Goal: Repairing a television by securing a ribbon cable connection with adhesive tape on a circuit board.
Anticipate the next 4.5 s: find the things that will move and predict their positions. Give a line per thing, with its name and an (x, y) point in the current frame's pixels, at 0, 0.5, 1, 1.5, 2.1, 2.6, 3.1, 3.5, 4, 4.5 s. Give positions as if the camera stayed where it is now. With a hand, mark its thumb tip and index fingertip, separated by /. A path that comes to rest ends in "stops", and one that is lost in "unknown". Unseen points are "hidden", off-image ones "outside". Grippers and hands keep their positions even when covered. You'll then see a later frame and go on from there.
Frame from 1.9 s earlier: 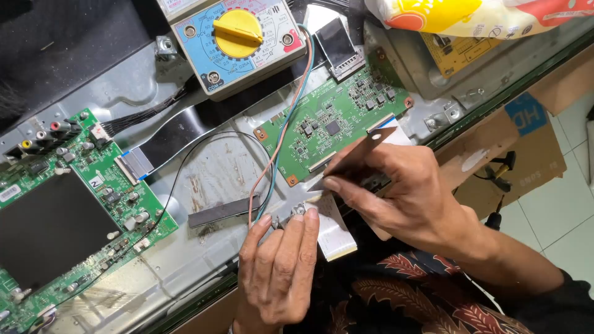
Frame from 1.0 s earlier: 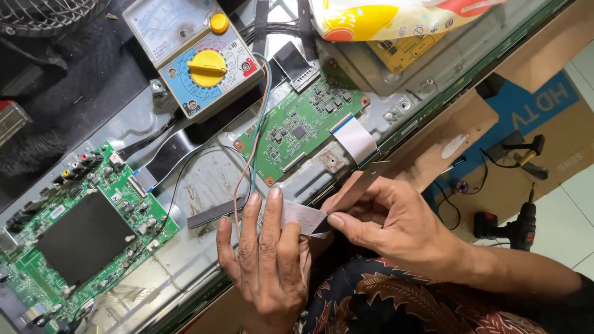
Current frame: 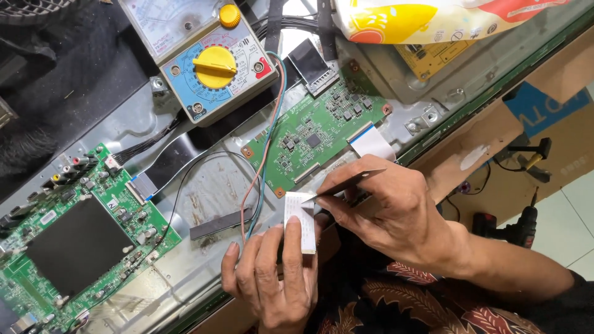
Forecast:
metal cutter blade: (343, 186) (342, 181) (362, 167) (351, 168) (356, 170) stops
left hand: (301, 240)/(295, 223) (301, 220)/(308, 211) (305, 217)/(312, 201) (305, 213)/(312, 197) (307, 211)/(313, 200) stops
right hand: (321, 198)/(325, 190) (321, 200)/(326, 185) (339, 184)/(342, 175) (334, 186)/(334, 176) stops

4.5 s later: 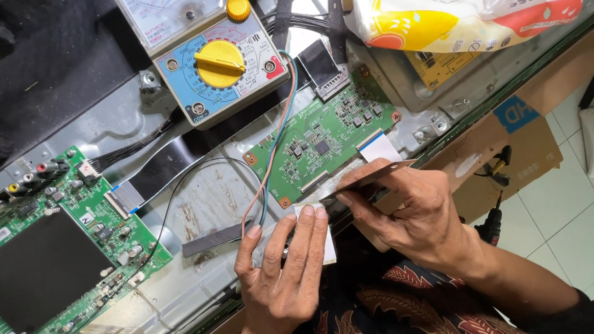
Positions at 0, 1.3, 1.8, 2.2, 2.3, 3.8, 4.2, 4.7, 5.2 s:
short white ribbon cable: (319, 234) (316, 236) (316, 236) (315, 234) (316, 236) (289, 219) (295, 229) (312, 239) (322, 241)
metal cutter blade: (367, 179) (370, 187) (373, 181) (386, 180) (380, 182) (379, 97) (390, 91) (379, 121) (337, 135)
left hand: (315, 222)/(324, 211) (316, 227)/(325, 217) (314, 226)/(324, 217) (313, 229)/(322, 219) (313, 229)/(323, 217) (289, 231)/(291, 219) (292, 243)/(298, 237) (310, 254)/(318, 252) (318, 237)/(326, 229)
right hand: (343, 197)/(343, 185) (345, 204)/(350, 193) (345, 197)/(349, 185) (356, 195)/(356, 183) (349, 202)/(352, 190) (357, 135)/(372, 140) (369, 126)/(381, 128) (406, 142)/(405, 103) (364, 128)/(343, 114)

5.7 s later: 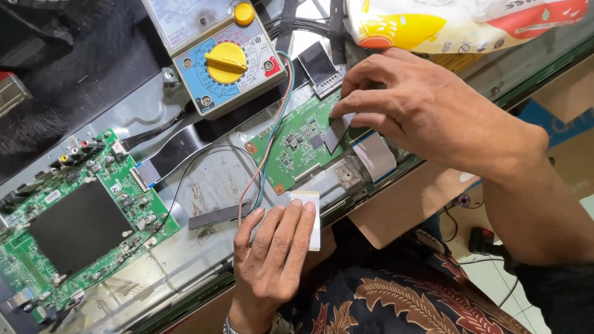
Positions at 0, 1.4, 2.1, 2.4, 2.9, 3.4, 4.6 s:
short white ribbon cable: (307, 221) (346, 279) (339, 282) (340, 279) (339, 279) (335, 260) (345, 271)
metal cutter blade: (340, 128) (346, 101) stops
left hand: (300, 219)/(309, 205) (305, 319)/(296, 281) (352, 305)/(320, 274) (352, 303)/(325, 275) (345, 303)/(321, 272) (345, 283)/(314, 260) (345, 275)/(346, 268)
right hand: (350, 128)/(337, 123) (364, 264)/(357, 241) (356, 270)/(351, 250) (356, 270)/(351, 249) (363, 289)/(370, 244) (361, 263)/(349, 238) (350, 259)/(348, 257)

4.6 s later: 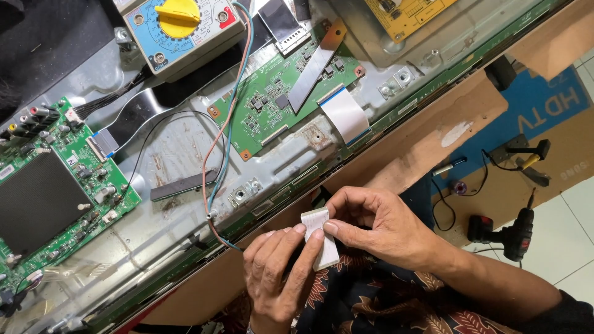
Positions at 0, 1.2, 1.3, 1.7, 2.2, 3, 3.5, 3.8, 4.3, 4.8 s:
short white ribbon cable: (320, 238) (288, 171) (288, 172) (285, 175) stops
metal cutter blade: (316, 67) (312, 100) (313, 101) (315, 82) (330, 79) (385, 129) (359, 139) (360, 130) stops
left hand: (320, 243)/(319, 233) (275, 171)/(285, 158) (278, 170)/(287, 157) (277, 172)/(286, 159) (274, 176)/(282, 162) (277, 172)/(285, 157) (279, 167)/(288, 154) (277, 170)/(287, 154) stops
right hand: (325, 226)/(325, 225) (304, 63)/(306, 63) (306, 72)/(304, 58) (307, 67)/(298, 57) (319, 67)/(310, 48) (330, 130)/(332, 106) (318, 139)/(320, 126) (320, 132)/(320, 120) (316, 131)/(320, 119) (316, 135)/(321, 123)

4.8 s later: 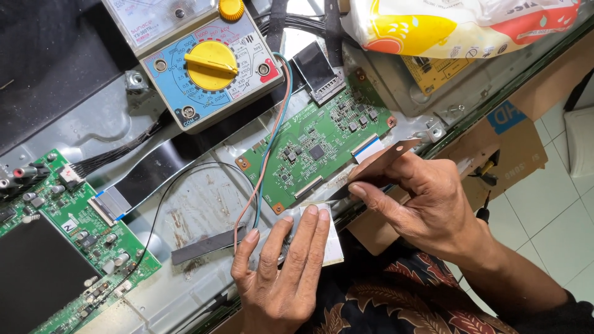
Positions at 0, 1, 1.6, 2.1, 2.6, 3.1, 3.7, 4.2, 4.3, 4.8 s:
metal cutter blade: (373, 168) (374, 171) (375, 166) (370, 166) (373, 163) (367, 169) (412, 163) (440, 176) (437, 174) (376, 168)
left hand: (317, 233)/(325, 212) (317, 225)/(324, 211) (314, 227)/(323, 210) (314, 227)/(323, 210) (315, 228)/(322, 212) (317, 228)/(323, 214) (314, 231)/(323, 215) (312, 238)/(324, 218) (315, 244)/(325, 219) (307, 245)/(323, 217)
right hand: (354, 190)/(356, 177) (354, 191)/(356, 178) (357, 187)/(352, 175) (352, 187)/(352, 173) (354, 184)/(352, 171) (347, 190)/(346, 176) (384, 183)/(384, 168) (405, 197)/(405, 182) (400, 198)/(403, 179) (359, 192)/(356, 174)

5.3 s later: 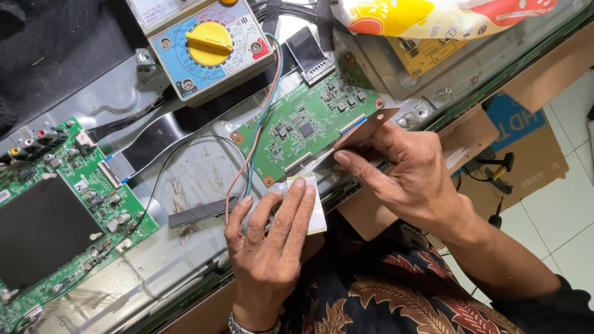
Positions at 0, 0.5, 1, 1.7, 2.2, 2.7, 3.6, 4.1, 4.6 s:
short white ribbon cable: (309, 206) (310, 205) (311, 204) (241, 219) (311, 217) (307, 217) (312, 212) (311, 212) (329, 210)
metal cutter blade: (355, 138) (357, 141) (358, 142) (399, 136) (435, 162) (392, 180) (424, 174) (381, 185) (357, 193)
left hand: (298, 209)/(311, 187) (300, 204)/(311, 186) (299, 199)/(311, 185) (250, 219)/(234, 204) (305, 226)/(316, 208) (302, 219)/(313, 202) (301, 213)/(312, 196) (303, 214)/(312, 194) (314, 217)/(319, 191)
right hand: (339, 158)/(339, 139) (341, 163)/(341, 146) (339, 162)/(341, 144) (378, 161)/(377, 143) (420, 178)/(400, 175) (381, 193)/(365, 190) (396, 199)/(393, 180) (379, 199)/(361, 196) (348, 195)/(360, 174)

